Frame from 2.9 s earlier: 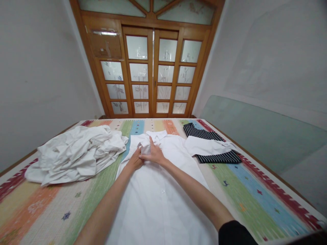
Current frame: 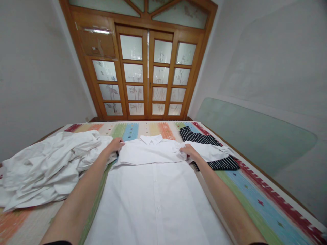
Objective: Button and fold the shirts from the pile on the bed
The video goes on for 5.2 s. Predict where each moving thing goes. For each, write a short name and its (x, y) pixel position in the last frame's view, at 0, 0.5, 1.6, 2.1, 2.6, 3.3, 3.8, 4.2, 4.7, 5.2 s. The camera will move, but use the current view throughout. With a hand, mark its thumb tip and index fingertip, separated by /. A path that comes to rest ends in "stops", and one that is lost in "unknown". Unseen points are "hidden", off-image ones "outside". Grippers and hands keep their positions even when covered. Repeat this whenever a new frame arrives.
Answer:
left hand: (124, 143)/(123, 145) (124, 146)/(125, 142) (114, 164)/(117, 158) (118, 164)/(123, 155) (112, 166)/(116, 159) (116, 160)/(119, 150) (117, 147)/(118, 148) (126, 147)/(125, 147) (124, 164)/(121, 156) (127, 162)/(129, 155)

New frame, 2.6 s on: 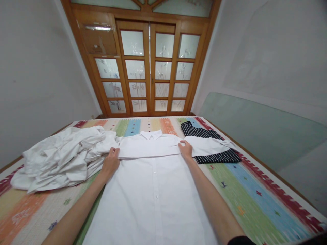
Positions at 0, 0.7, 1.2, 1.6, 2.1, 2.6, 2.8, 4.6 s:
left hand: (115, 157)/(120, 152) (119, 152)/(122, 144) (120, 141)/(121, 142) (128, 141)/(128, 140) (127, 156)/(124, 150) (129, 155)/(131, 148) (138, 152)/(134, 146) (135, 152)/(134, 148)
right hand: (180, 143)/(180, 142) (183, 144)/(182, 142) (183, 144)/(181, 141) (182, 143)/(181, 141) (171, 150)/(170, 145) (166, 153)/(165, 146) (166, 154)/(166, 147) (219, 128)/(221, 128)

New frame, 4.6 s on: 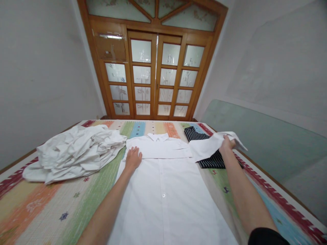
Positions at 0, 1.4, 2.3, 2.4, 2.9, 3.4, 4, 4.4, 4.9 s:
left hand: (140, 153)/(139, 149) (132, 154)/(137, 154) (125, 158)/(132, 154) (125, 158)/(132, 154) (127, 157)/(133, 155) (132, 156)/(133, 151) stops
right hand: (222, 134)/(224, 134) (167, 154)/(167, 156) (181, 138)/(187, 140) (181, 136)/(186, 139) (184, 140)/(185, 141) (173, 148)/(175, 144) (186, 140)/(184, 139) (180, 143)/(185, 143) (180, 143)/(186, 141)

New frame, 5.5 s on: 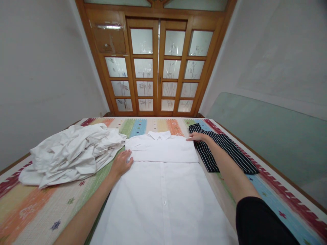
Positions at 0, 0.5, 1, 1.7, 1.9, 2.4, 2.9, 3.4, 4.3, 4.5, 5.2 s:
left hand: (131, 158)/(133, 153) (131, 158)/(133, 153) (131, 158)/(133, 153) (131, 158)/(133, 153) (131, 158)/(133, 153) (131, 158)/(133, 153) (137, 146)/(135, 142) (137, 146)/(136, 142) (138, 157)/(138, 150) stops
right hand: (184, 141)/(190, 141) (187, 140)/(192, 140) (190, 147)/(187, 140) (181, 149)/(188, 144) (183, 148)/(191, 144) (180, 146)/(187, 141) (179, 146)/(180, 141) (180, 146)/(184, 140) (180, 144)/(184, 140) (180, 144)/(187, 140) (182, 143)/(186, 142)

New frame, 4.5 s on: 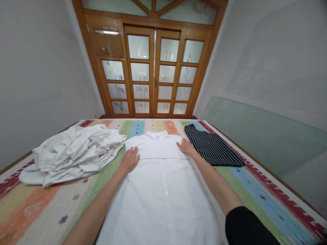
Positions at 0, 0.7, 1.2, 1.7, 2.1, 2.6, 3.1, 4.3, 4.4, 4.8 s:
left hand: (138, 155)/(138, 149) (138, 155)/(138, 149) (138, 155)/(138, 149) (138, 155)/(138, 149) (138, 155)/(138, 149) (138, 155)/(138, 149) (132, 176)/(131, 164) (115, 193)/(110, 182) (117, 190)/(110, 179) (116, 207)/(121, 199)
right hand: (177, 143)/(183, 139) (179, 141)/(182, 141) (185, 139)/(186, 137) (187, 138)/(188, 137) (187, 137)/(187, 136) (176, 145)/(180, 140) (190, 173)/(188, 161) (208, 192)/(208, 178) (208, 190)/(207, 177) (216, 209)/(213, 209)

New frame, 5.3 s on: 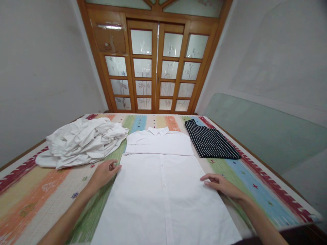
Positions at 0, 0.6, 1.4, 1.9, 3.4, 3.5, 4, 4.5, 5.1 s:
left hand: (121, 166)/(118, 164) (122, 150)/(123, 150) (121, 150)/(121, 147) (124, 150)/(125, 150) (134, 145)/(130, 146) (133, 143)/(131, 145) (132, 143)/(130, 138) (132, 147)/(136, 146) (132, 148)/(137, 146)
right hand: (204, 182)/(201, 182) (202, 183)/(201, 182) (201, 171)/(200, 171) (189, 154)/(190, 153) (188, 150)/(186, 150) (188, 150)/(185, 150) (187, 146)/(184, 145) (178, 146)/(181, 140) (186, 139)/(184, 137)

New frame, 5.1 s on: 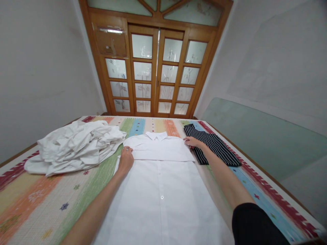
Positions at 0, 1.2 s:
right hand: (185, 144)/(183, 141) (186, 136)/(186, 135)

